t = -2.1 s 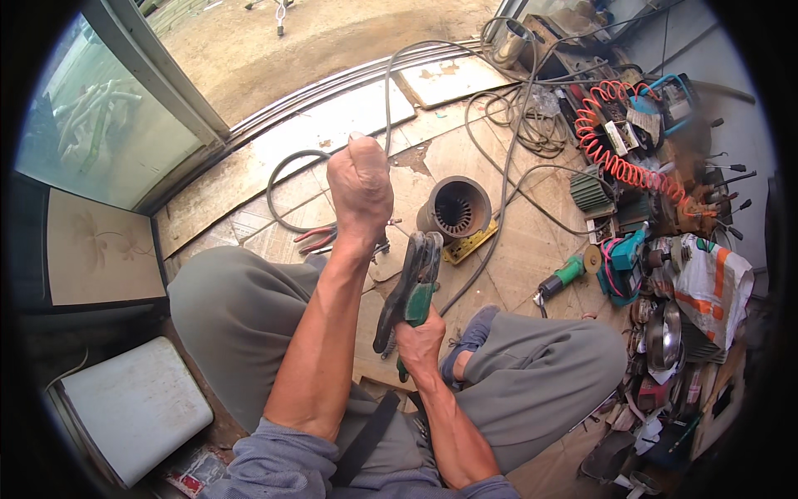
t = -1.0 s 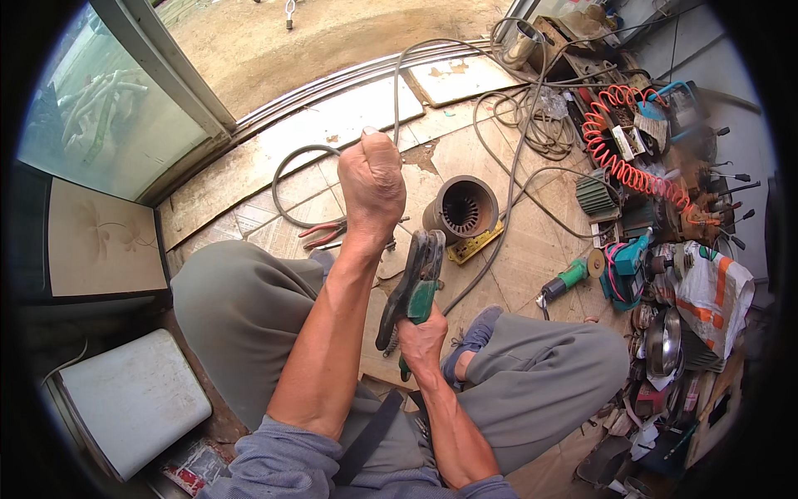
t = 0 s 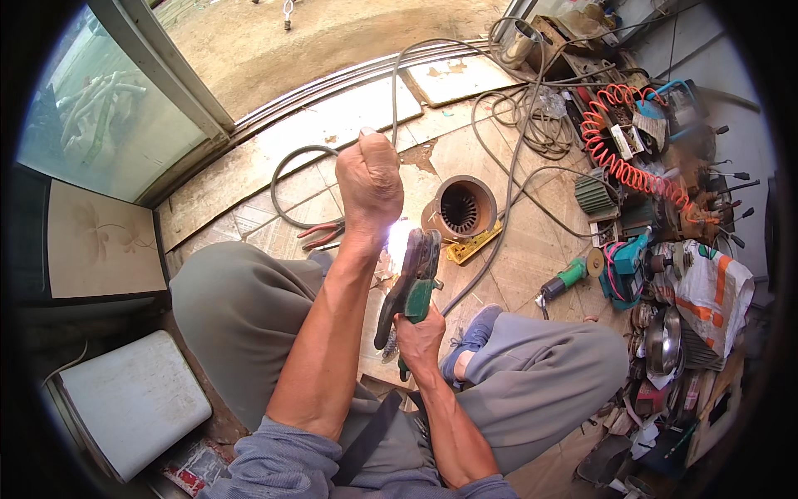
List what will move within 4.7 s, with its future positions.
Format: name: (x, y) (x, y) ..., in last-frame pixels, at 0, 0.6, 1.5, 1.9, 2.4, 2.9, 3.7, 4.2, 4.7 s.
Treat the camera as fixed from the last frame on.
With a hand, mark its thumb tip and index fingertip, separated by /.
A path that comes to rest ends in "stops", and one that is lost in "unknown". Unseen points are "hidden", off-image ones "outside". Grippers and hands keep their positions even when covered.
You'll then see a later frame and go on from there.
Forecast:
green and black welding electrode holder: (418, 294) (419, 297) (429, 295) (434, 294) (454, 292) (468, 288) (448, 320) (434, 319) (433, 315)
metal rod workpiece with ground clamp attached: hidden hidden (386, 239) (387, 238) (374, 252) (368, 284) (392, 267) (401, 266) (400, 265)
left hand: (370, 126)/(386, 176) (369, 124)/(389, 178) (364, 123)/(380, 176) (360, 136)/(373, 187) (323, 212)/(341, 233) (335, 302)/(333, 311) (392, 320)/(399, 339) (399, 322)/(413, 338) (397, 323)/(413, 337)

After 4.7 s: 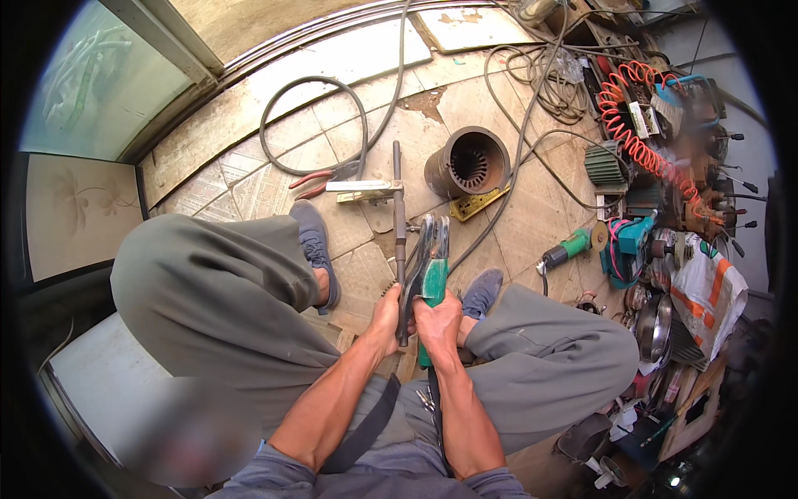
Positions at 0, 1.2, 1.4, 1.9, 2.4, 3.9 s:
green and black welding electrode holder: (434, 277) (434, 275) (435, 275) (436, 276) (434, 277) (471, 271)
metal rod workpiece with ground clamp attached: (400, 220) (400, 220) (401, 219) (401, 217) (398, 217) (386, 213)
left hand: (394, 284)/(410, 300) (396, 284)/(409, 302) (396, 284)/(409, 301) (401, 283)/(412, 298) (399, 285)/(415, 297) (389, 275)/(385, 294)
right hand: (419, 295)/(420, 299) (419, 296)/(419, 297) (419, 296)/(419, 297) (417, 297)/(416, 301) (417, 296)/(418, 297) (445, 290)/(450, 288)

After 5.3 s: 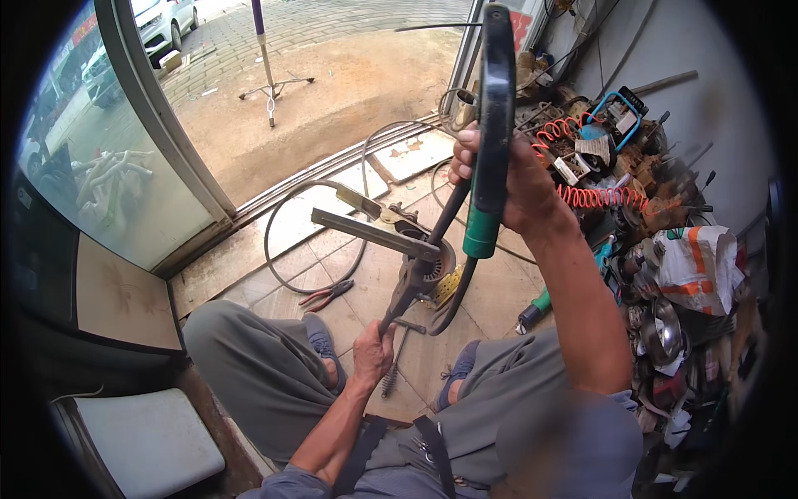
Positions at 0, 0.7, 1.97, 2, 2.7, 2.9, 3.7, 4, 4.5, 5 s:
green and black welding electrode holder: (491, 150) (381, 231) (443, 331) (439, 341) (396, 349) stops
metal rod workpiece with ground clamp attached: (420, 264) (373, 307) (357, 293) (357, 295) (345, 298) (347, 299) (350, 299) (350, 299) (344, 291) (343, 290)
left hand: (392, 327)/(385, 332) (369, 322)/(367, 319) (362, 272)/(358, 265) (359, 271)/(354, 265) (346, 280)/(340, 272) stops
right hand: (472, 134)/(466, 142) (364, 257)/(367, 260) (427, 336)/(425, 337) (421, 347)/(422, 348) (390, 363)/(395, 360) (387, 361)/(393, 358) (387, 362)/(393, 358) (387, 363)/(392, 358) stops

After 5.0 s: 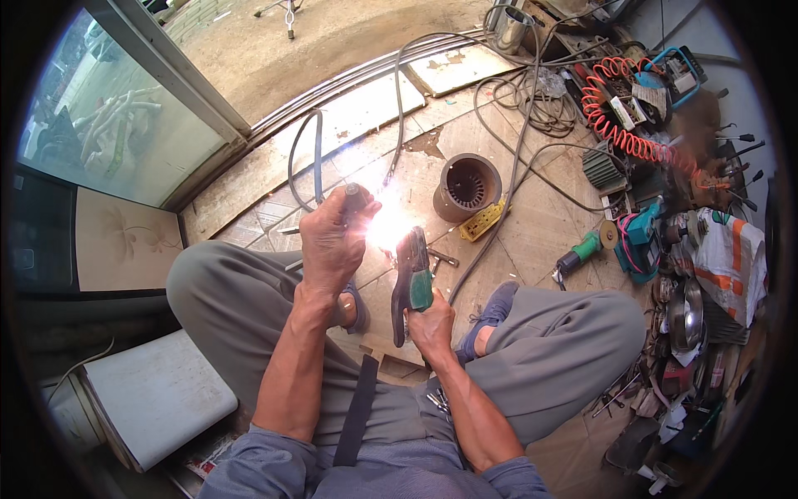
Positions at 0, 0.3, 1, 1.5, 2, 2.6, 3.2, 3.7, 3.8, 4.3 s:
green and black welding electrode holder: (420, 286) (422, 286) (442, 289) (449, 311) (459, 298) (464, 295) (452, 307) (457, 302) (458, 301) (458, 295)
metal rod workpiece with ground clamp attached: (367, 217) (365, 215) (375, 244) (389, 275) (369, 242) (396, 209) (388, 266) (382, 252) (382, 243) (373, 183)
left hand: (373, 208)/(367, 195) (367, 207)/(366, 196) (379, 241)/(371, 228) (394, 313)/(387, 299) (351, 219)/(355, 229) (390, 191)/(383, 200) (388, 331)/(382, 317) (387, 298)/(373, 283) (382, 276)/(365, 260) (345, 142)/(344, 161)
right hand: (408, 305)/(414, 303) (407, 305)/(413, 305) (427, 308)/(434, 301) (439, 328)/(446, 324) (443, 317)/(445, 308) (445, 312)/(448, 305) (443, 327)/(447, 320) (446, 321)/(443, 313) (446, 321)/(443, 312) (440, 316)/(442, 309)

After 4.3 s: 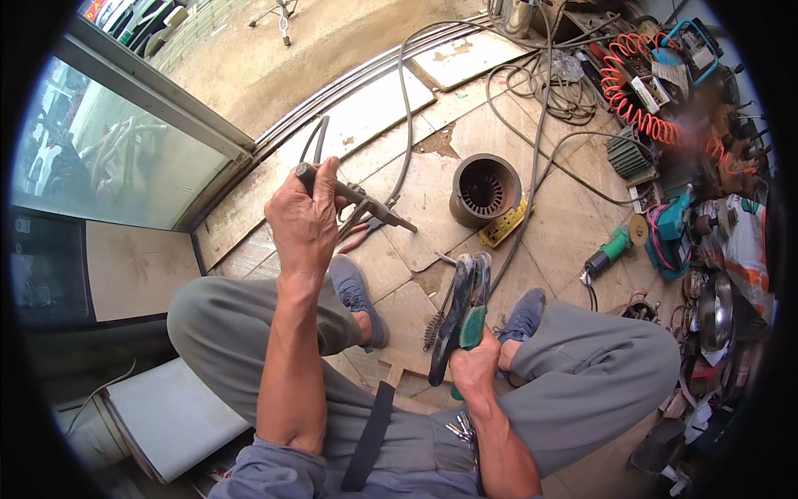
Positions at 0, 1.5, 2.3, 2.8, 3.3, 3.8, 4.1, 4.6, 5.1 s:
green and black welding electrode holder: (471, 321) (499, 318) (727, 156) (577, 231) (572, 233) stops
metal rod workpiece with ground clamp attached: (368, 205) (358, 209) (374, 208) (383, 205) (388, 197) (385, 189) (384, 192) (394, 233) (369, 252)
chipping hammer with spring handle: (444, 303) (444, 303) (444, 303) (444, 303) (444, 303) (444, 303) (444, 303) (452, 284) (477, 271)
left hand: (331, 162)/(335, 181) (342, 178)/(338, 185) (341, 175)/(343, 184) (312, 196)/(320, 197) (318, 193)/(323, 195) (325, 174)/(327, 180) (340, 195)/(339, 195) (378, 300)/(369, 280) (316, 302)/(334, 279)
right hand: (456, 337)/(458, 329) (482, 318)/(484, 306) (715, 190)/(735, 172) (581, 258)/(590, 239) (571, 257)/(582, 241) (496, 284)/(494, 264) (441, 329)/(429, 306) (452, 310)/(453, 299) (486, 289)/(488, 277)

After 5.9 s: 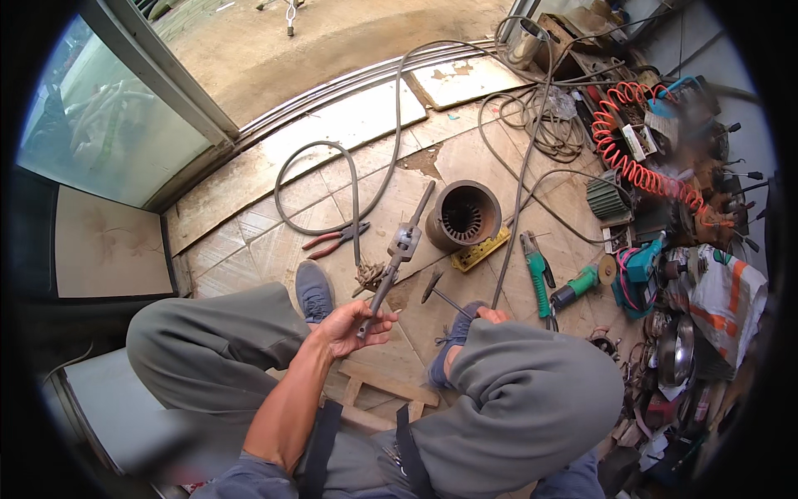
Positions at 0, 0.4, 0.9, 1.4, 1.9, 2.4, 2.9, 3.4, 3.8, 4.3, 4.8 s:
metal rod workpiece with ground clamp attached: (400, 252) (404, 246) (379, 287) (383, 307) (393, 323) (372, 291) (364, 289) (371, 289) (372, 296) stops
chipping hammer with spring handle: (456, 306) (479, 311) (615, 250) (613, 260) (603, 277) (462, 334) (448, 323) (424, 325) (409, 319) stops
left hand: (372, 311)/(383, 309) (383, 290)/(388, 302) (373, 339)/(386, 329) (359, 339)/(358, 340) (359, 310)/(368, 333) (329, 211)/(333, 262) (326, 208)/(332, 260) (350, 201)/(358, 249) (361, 206)/(366, 256) stops
right hand: (484, 335)/(487, 319) (516, 343)/(517, 330) (611, 302)/(616, 292) (593, 307)/(597, 295) (579, 325)/(583, 315) (447, 377)/(459, 368) (434, 364)/(438, 356) (422, 359)/(427, 361) (412, 347)/(419, 358) stops

